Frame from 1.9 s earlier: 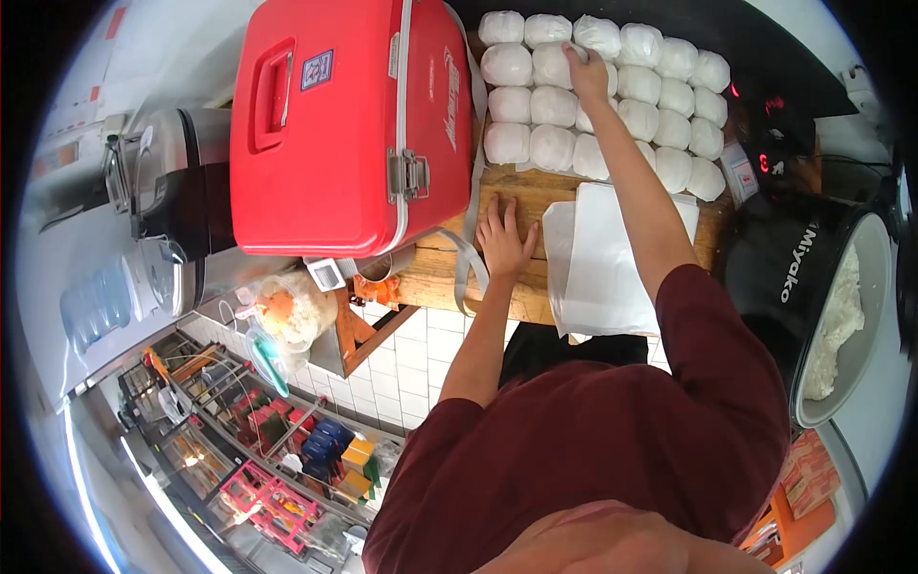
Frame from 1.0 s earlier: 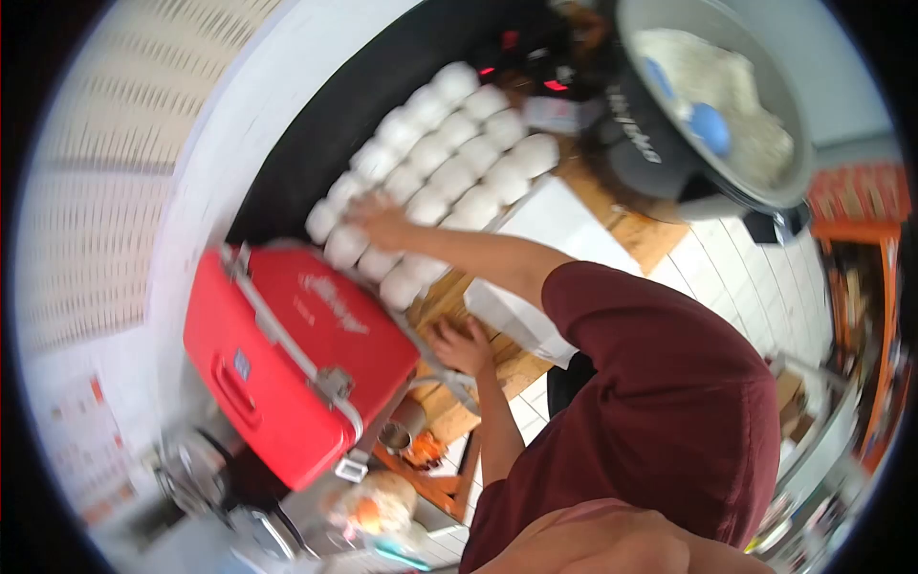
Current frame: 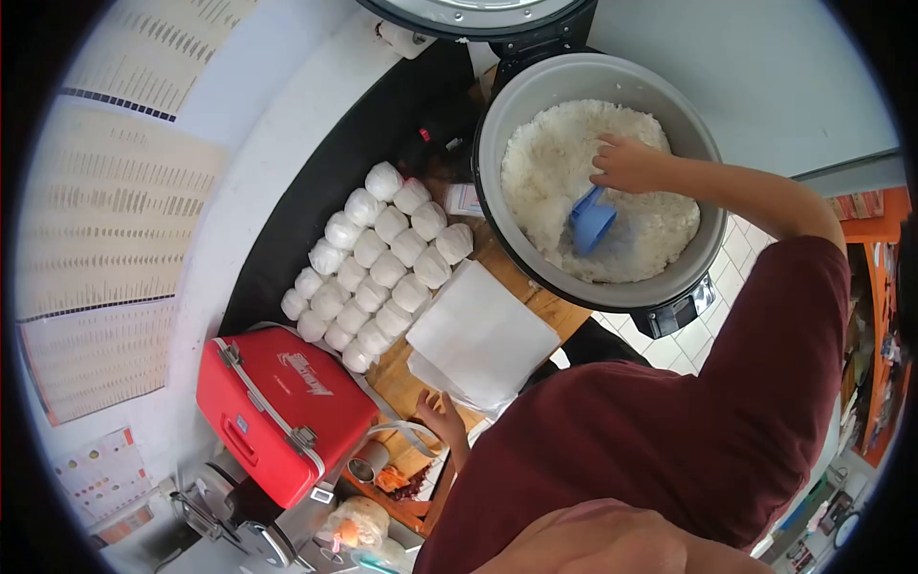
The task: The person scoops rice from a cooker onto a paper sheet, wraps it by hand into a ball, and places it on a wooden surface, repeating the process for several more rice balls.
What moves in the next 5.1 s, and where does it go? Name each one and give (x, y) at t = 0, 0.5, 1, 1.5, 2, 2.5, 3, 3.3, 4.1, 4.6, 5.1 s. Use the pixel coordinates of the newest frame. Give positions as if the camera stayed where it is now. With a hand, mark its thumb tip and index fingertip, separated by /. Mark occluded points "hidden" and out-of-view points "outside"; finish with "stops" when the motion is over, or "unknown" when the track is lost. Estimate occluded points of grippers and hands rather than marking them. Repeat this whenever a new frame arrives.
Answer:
blue plastic rice scoop: (591, 215) (622, 244) (641, 252) (672, 188) (629, 125) (623, 134) (607, 122) (582, 118) (612, 207) (624, 244) (604, 245)
left hand: (445, 390)/(426, 388) (452, 383)/(434, 375) (460, 377)/(443, 365) (458, 382)/(442, 371) outside (537, 558)/(546, 534) (590, 508)/(591, 492) (567, 487)/(565, 478) (464, 448)/(460, 451) (454, 406)/(451, 406) (498, 339)/(494, 336)
right hand: (615, 177)/(603, 174) (684, 254)/(680, 238) (693, 292)/(696, 283) (713, 216)/(712, 203) (646, 140)/(656, 126) (648, 136)/(647, 129) (628, 139)/(641, 126) (593, 118)/(610, 116) (600, 209)/(627, 217) (620, 246)/(648, 250) (618, 233)/(645, 249)

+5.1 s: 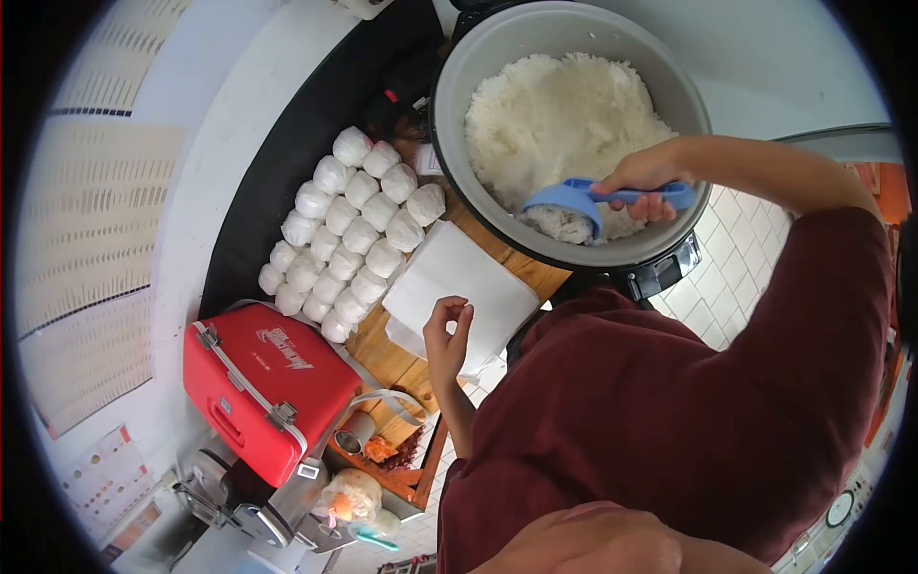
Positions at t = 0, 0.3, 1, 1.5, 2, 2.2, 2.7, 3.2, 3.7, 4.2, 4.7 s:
blue plastic rice scoop: (579, 201) (587, 168) (491, 284) (478, 285) (486, 251) (658, 109) (550, 148) (550, 148) (550, 148) (550, 148) hidden
white paper rice wrapper: (462, 287) (462, 287) (462, 287) (462, 287) (462, 287) (462, 287) (461, 293) (462, 294) (460, 295) (460, 297) (464, 314)
mound of white rice: (561, 221) (565, 175) (451, 322) (454, 317) (457, 314) (457, 314) (457, 314) (457, 314) (457, 314) (457, 313) (463, 336)
left hand: (468, 302)/(464, 299) (479, 308)/(473, 304) (463, 350)/(434, 349) (468, 349)/(433, 346) (468, 347)/(429, 347) (471, 348)/(427, 347) (464, 337)/(420, 341) (491, 352)/(466, 343) (461, 356)/(461, 345) (448, 357)/(447, 350) (493, 386)/(493, 379)
right hand: (591, 186)/(622, 204) (609, 148)/(646, 180) (487, 314)/(494, 327) (479, 315)/(487, 297) (486, 315)/(494, 296) (634, 229)/(666, 209) (503, 337)/(493, 329) (500, 329)/(492, 323) (501, 317)/(496, 309) (507, 314)/(502, 313) (504, 318)/(502, 314)

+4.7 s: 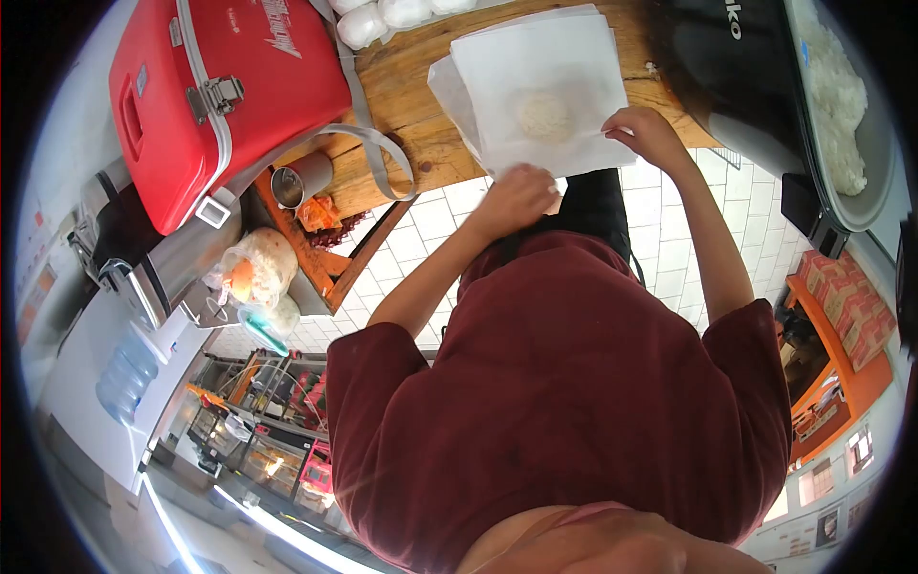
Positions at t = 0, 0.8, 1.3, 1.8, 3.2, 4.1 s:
white paper rice wrapper: (541, 98) (530, 96) (538, 99) (541, 108) (548, 107) (536, 74)
left hand: (546, 198)/(554, 189) (564, 150)/(580, 127) (555, 161)/(579, 132) (541, 152)/(551, 145) (523, 114)/(523, 98) (507, 71)/(533, 62)
right hand: (612, 130)/(610, 126) (501, 45)/(487, 25) (553, 80)/(547, 73) (586, 130)/(566, 125) (587, 113)/(575, 97) (517, 75)/(529, 48)

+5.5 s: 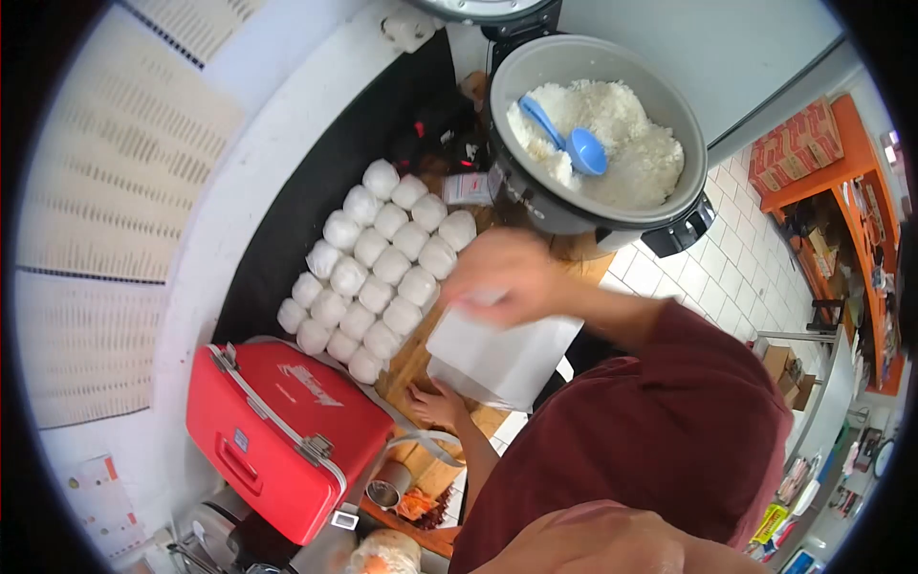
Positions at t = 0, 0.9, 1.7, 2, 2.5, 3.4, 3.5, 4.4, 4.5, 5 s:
blue plastic rice scoop: (577, 146) (609, 105) (599, 123) (601, 163) (618, 169) (591, 202) (594, 197) (594, 185) (599, 207) (621, 177)
mound of white rice: hidden hidden hidden hidden (604, 178) hidden hidden (586, 198) (598, 224) (623, 198)
left hand: (433, 374)/(410, 381) (429, 393)/(418, 406) stops
right hand: (459, 293)/(455, 291) (632, 92)/(632, 88) (634, 122)/(634, 116) (622, 165)/(634, 161) (645, 152)/(655, 157) (618, 206)/(628, 198) (621, 198)/(631, 191) (635, 191)/(633, 192) (645, 193)/(639, 194) (645, 165)/(655, 158)

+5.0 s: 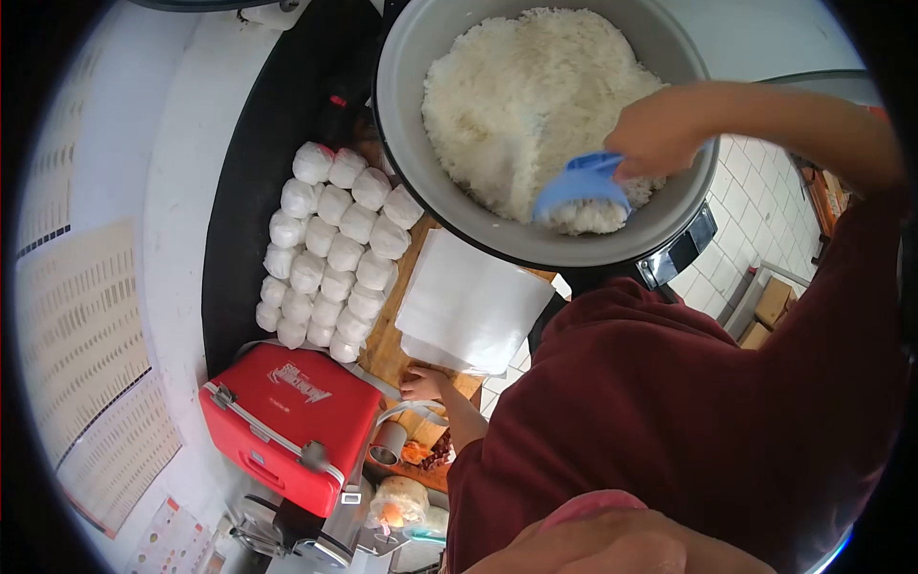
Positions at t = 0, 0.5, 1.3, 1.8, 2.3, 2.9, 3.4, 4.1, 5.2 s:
blue plastic rice scoop: (585, 184) (563, 144) (576, 107) (606, 87) (557, 179) (571, 203) (611, 105) (497, 284) (540, 214)
mound of white rice: (585, 215) (555, 169) (529, 127) (562, 126) (547, 199) (574, 228) (573, 132) hidden (475, 317)
left hand: (407, 364)/(402, 376) (407, 364)/(401, 376) (421, 367)/(409, 379) (484, 349)/(457, 348) (484, 348)/(459, 348) (484, 347)/(458, 348) (491, 346)/(463, 355) (489, 359)/(449, 357) (489, 369)/(444, 355)
right hand: (623, 171)/(642, 150) (626, 143)/(625, 141) (608, 113)/(616, 148) (648, 137)/(637, 177) (578, 171)/(591, 178) (639, 182)/(625, 164) (646, 131)/(634, 177) (500, 333)/(482, 306) (552, 313)/(540, 315)

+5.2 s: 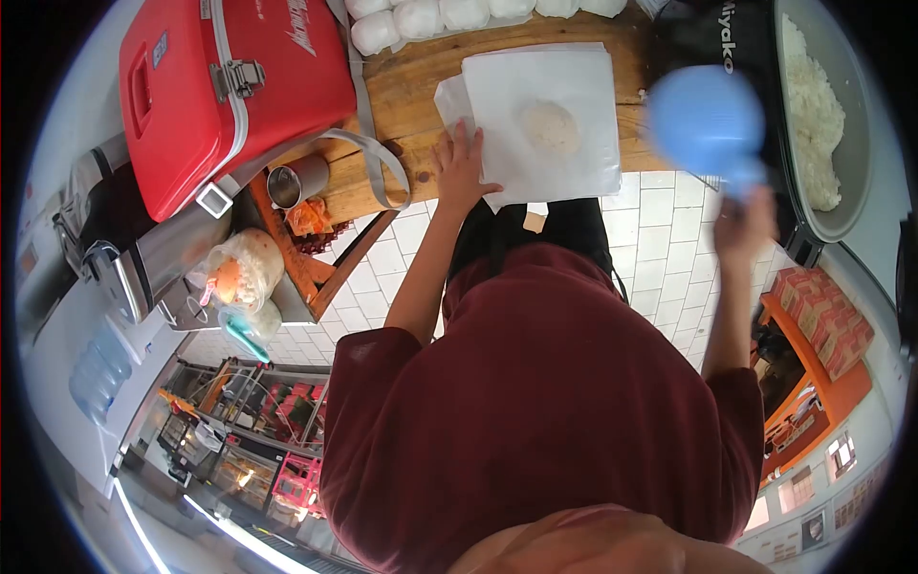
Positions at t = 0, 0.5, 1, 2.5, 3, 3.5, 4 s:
blue plastic rice scoop: (709, 123) (789, 91) stops
mound of white rice: (549, 128) (549, 128) (549, 128) (549, 128) (549, 126) (547, 119) (550, 105)
left hand: (500, 186)/(478, 128) (532, 199)/(518, 150) (530, 196)/(534, 189) (539, 190)/(530, 186) (513, 173)/(518, 163) (562, 164)/(565, 151) (571, 162)/(586, 146)
right hand: (719, 182)/(726, 170) (597, 194)/(598, 172) (589, 186)/(589, 181) (573, 194)/(577, 179) (594, 168)/(592, 161) (593, 117)/(594, 114) (610, 146)/(590, 148)

